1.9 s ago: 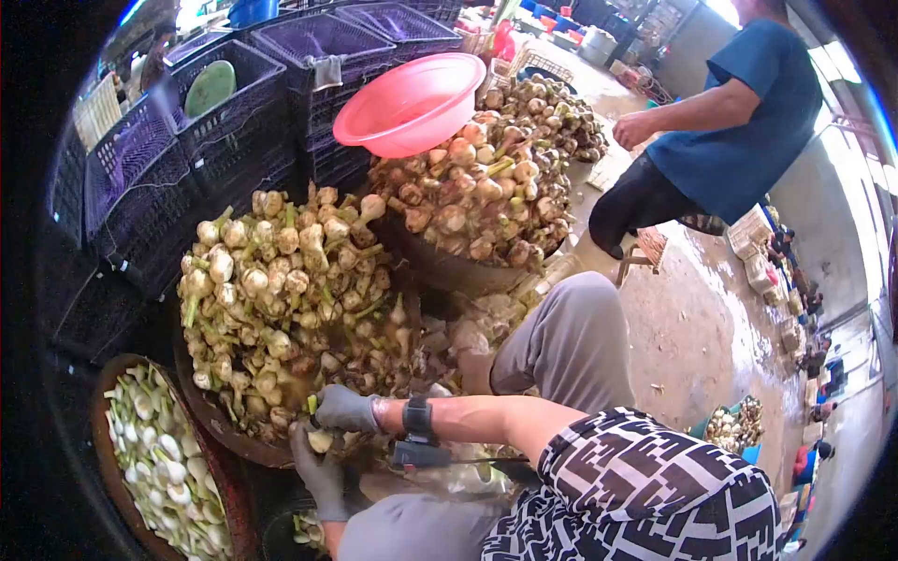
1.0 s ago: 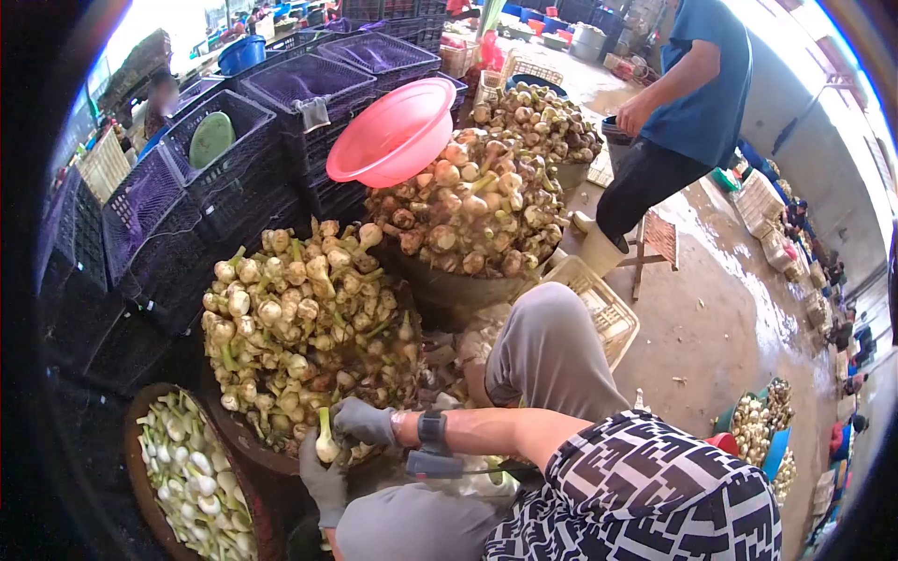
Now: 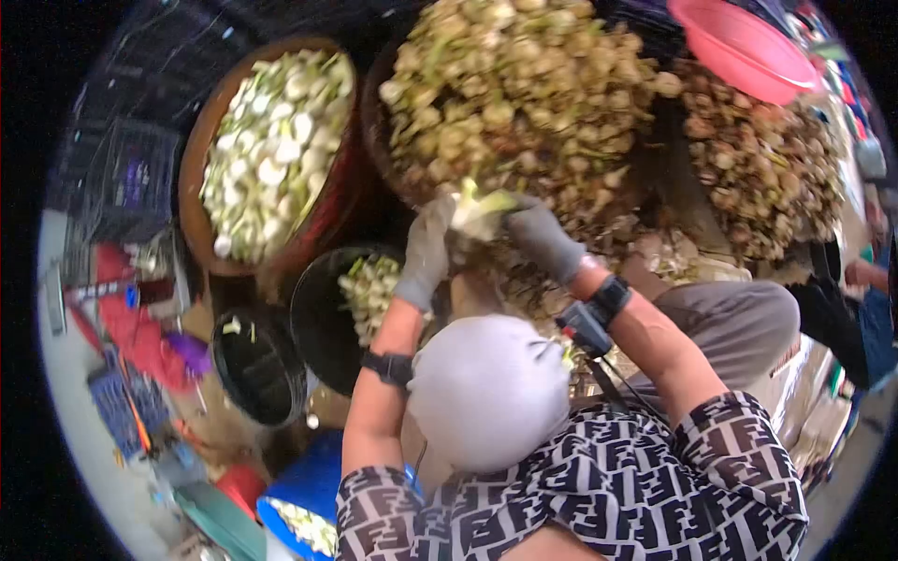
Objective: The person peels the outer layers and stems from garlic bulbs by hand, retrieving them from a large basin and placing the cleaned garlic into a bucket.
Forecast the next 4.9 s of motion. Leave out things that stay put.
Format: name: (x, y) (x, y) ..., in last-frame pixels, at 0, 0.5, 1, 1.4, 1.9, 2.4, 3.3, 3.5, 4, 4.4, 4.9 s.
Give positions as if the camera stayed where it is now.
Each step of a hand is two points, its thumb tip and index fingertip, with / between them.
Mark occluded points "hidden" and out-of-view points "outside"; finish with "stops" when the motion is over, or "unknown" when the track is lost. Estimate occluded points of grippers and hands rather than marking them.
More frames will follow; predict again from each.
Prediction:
garlic bulb with stem: (470, 216) (460, 217) (426, 206) (464, 223) hidden hidden hidden hidden hidden hidden hidden
small peeling knife: hidden hidden hidden (487, 237) hidden hidden (475, 203) (475, 201) (477, 201) (482, 208) (499, 209)
left hand: (447, 201)/(461, 199) (453, 203)/(443, 199) (393, 208)/(414, 202) (430, 217)/(447, 214) (372, 291)/(362, 286) (407, 236)/(397, 222) (458, 232)/(441, 191) (463, 233)/(447, 192) (464, 224)/(448, 196) (439, 200)/(450, 197) (422, 203)/(450, 204)
right hand: (495, 222)/(486, 208) (488, 212)/(479, 207) (559, 254)/(551, 250) (480, 237)/(475, 241) (492, 197)/(485, 195) (497, 196)/(499, 193) (460, 202)/(465, 206) (461, 199)/(466, 206) (478, 217)/(469, 210) (469, 207)/(468, 195) (486, 228)/(476, 224)

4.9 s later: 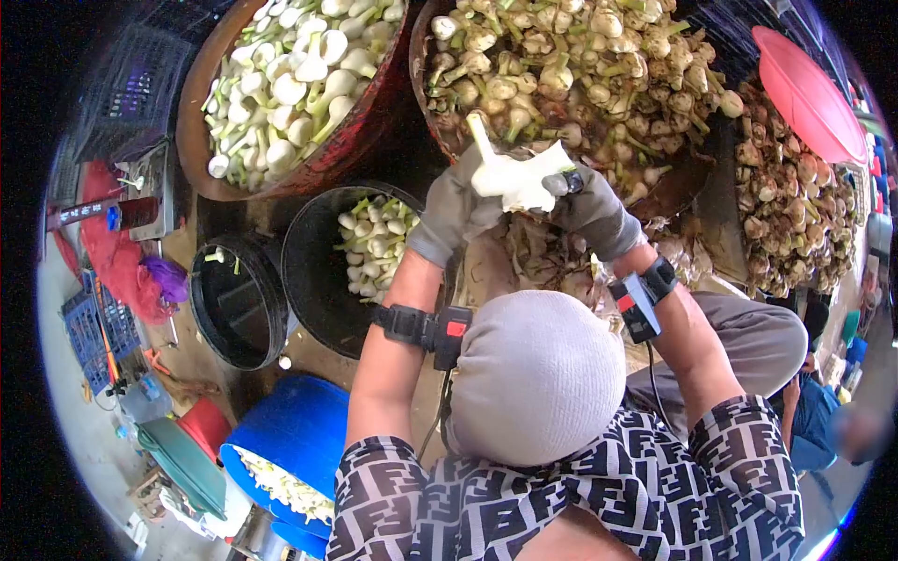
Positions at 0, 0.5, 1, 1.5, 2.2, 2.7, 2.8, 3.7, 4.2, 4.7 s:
garlic bulb with stem: (494, 174) (515, 172) hidden hidden hidden hidden hidden hidden hidden hidden
garlic bulb with stem: hidden hidden hidden hidden (634, 181) (700, 255) (702, 271) (699, 270) (699, 282) (749, 298)
small peeling knife: (564, 182) (601, 175) hidden hidden hidden hidden hidden hidden hidden hidden
left hand: (480, 154)/(509, 162) (497, 157)/(498, 155) (398, 271)/(389, 261) (439, 243)/(425, 234) (529, 144)/(525, 111) (713, 319)/(746, 241) (695, 310)/(718, 248) (678, 280)/(672, 268) (646, 258)/(649, 261) (651, 216)/(638, 215)
right hand: (545, 199)/(535, 192) (580, 180)/(574, 172) (600, 193)/(589, 176) (543, 153)/(543, 146) (651, 177)/(645, 163) (718, 257)/(713, 237) (710, 265)/(707, 250) (705, 294)/(710, 262) (690, 302)/(706, 268) (746, 319)/(743, 293)

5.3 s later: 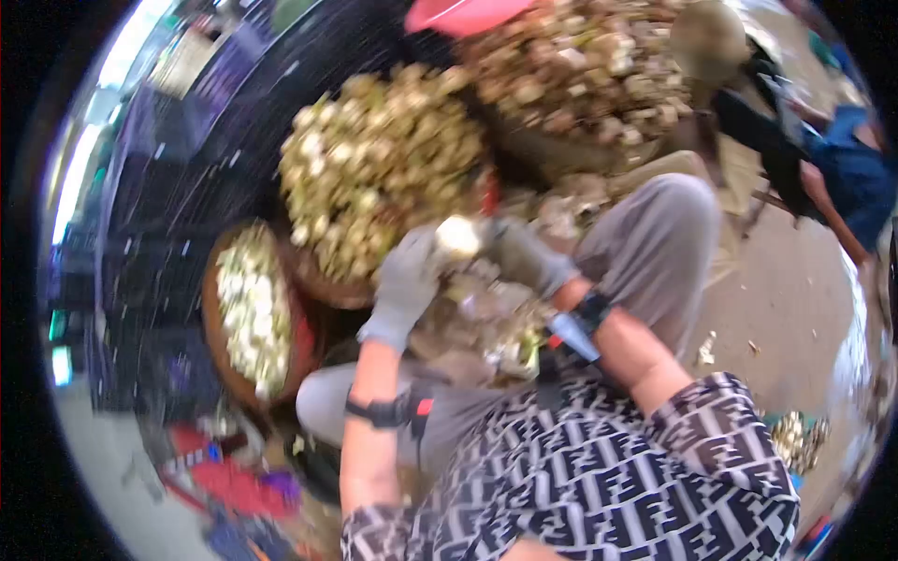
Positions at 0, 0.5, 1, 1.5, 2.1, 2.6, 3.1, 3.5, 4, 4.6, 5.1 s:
garlic bulb with stem: (457, 237) (454, 269) (460, 269) (463, 273) (441, 278) (447, 240) (442, 263) (443, 260) (448, 268) stops
small peeling knife: hidden hidden hidden hidden hidden (471, 252) (463, 284) hidden hidden hidden hidden
left hand: (441, 253)/(437, 236) (434, 280)/(434, 274) (450, 288)/(447, 274) (451, 299)/(457, 282) (418, 273)/(421, 268) (421, 246)/(440, 244) (419, 268)/(426, 271) (419, 267)/(423, 264) (424, 266)/(430, 255) stops
right hand: (478, 254)/(463, 245) (470, 264)/(460, 272) (457, 252)/(455, 273) (474, 287)/(464, 280) (465, 301)/(443, 279) (459, 249)/(450, 218) (450, 287)/(443, 240) (451, 281)/(445, 248) (462, 285)/(449, 258) (469, 290)/(443, 264) (464, 270)/(447, 266)

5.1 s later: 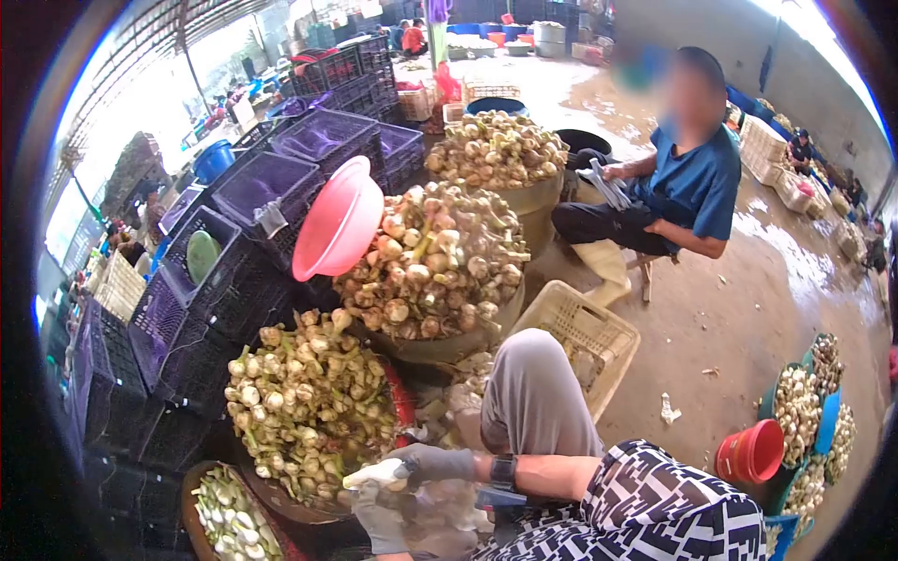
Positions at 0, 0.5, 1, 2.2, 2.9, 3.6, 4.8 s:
garlic bulb with stem: (384, 473) (388, 474) (390, 478) (389, 474) (374, 453) hidden (384, 457)
left hand: (364, 480)/(367, 467) (380, 480)/(376, 474) (386, 482)/(380, 474) (381, 479)/(372, 473) (331, 477)/(312, 469) (377, 478)/(379, 474) (348, 471)/(354, 461)
right hand: (392, 472)/(381, 473) (395, 458)/(383, 472) (391, 476)/(385, 472) (397, 485)/(399, 482) (400, 462)/(387, 462) (405, 489)/(408, 496) (402, 465)/(392, 467)

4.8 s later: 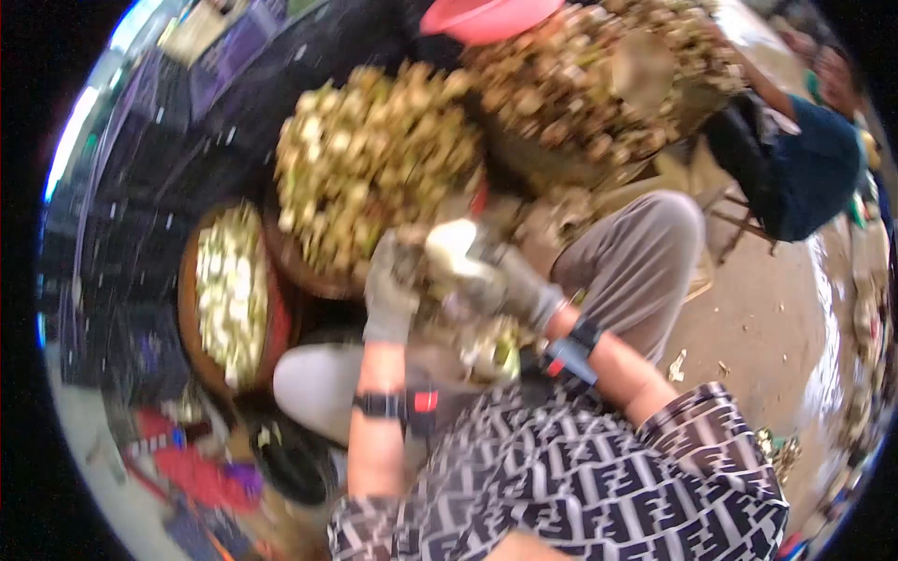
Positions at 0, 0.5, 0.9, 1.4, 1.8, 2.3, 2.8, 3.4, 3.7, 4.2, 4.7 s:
garlic bulb with stem: (452, 243) (446, 247) (420, 262) (228, 268) (347, 285) (337, 299) hidden hidden hidden hidden hidden
small peeling knife: hidden hidden (449, 273) (444, 277) (407, 270) (417, 266) hidden hidden hidden (410, 223) (407, 230)
left hand: (401, 242)/(413, 234) (445, 259)/(414, 234) (432, 274)/(412, 242) (227, 277)/(232, 256) (347, 294)/(335, 254) (332, 307)/(326, 285) (277, 244)/(263, 241) (292, 246)/(284, 240) (294, 253)/(287, 246) (363, 263)/(346, 225) (397, 259)/(380, 233)
right hand: (467, 261)/(454, 260) (461, 254)/(456, 269) (435, 270)/(425, 280) (435, 271)/(434, 274) (395, 266)/(396, 266) (409, 267)/(408, 263) (371, 243)/(362, 241) (398, 253)/(394, 256) (431, 241)/(431, 242) (409, 233)/(407, 230) (456, 260)/(446, 243)

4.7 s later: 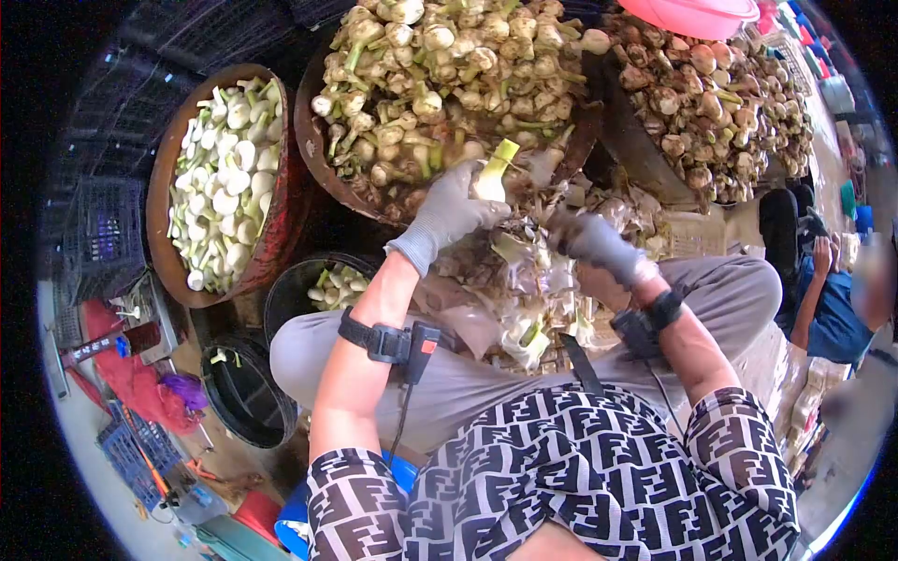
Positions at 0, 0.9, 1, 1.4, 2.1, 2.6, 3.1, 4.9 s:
garlic bulb with stem: (490, 184) (507, 199) (508, 195) (491, 194) (504, 185) (513, 206) (446, 157) hidden
small peeling knife: (528, 179) (524, 195) (524, 194) hidden hidden (608, 208) (643, 223) hidden
left hand: (509, 211)/(486, 167) (514, 223)/(513, 175) (519, 219)/(516, 172) (468, 153)/(497, 168) (473, 163)/(464, 158) (502, 182)/(500, 175) (413, 149)/(436, 152) (287, 139)/(307, 127)
right hand: (564, 235)/(557, 210) (516, 190)/(516, 190) (515, 189)/(513, 189) (535, 212)/(524, 195) (531, 198)/(520, 186) (585, 217)/(582, 207) (617, 233)/(614, 217) (472, 173)/(470, 171)

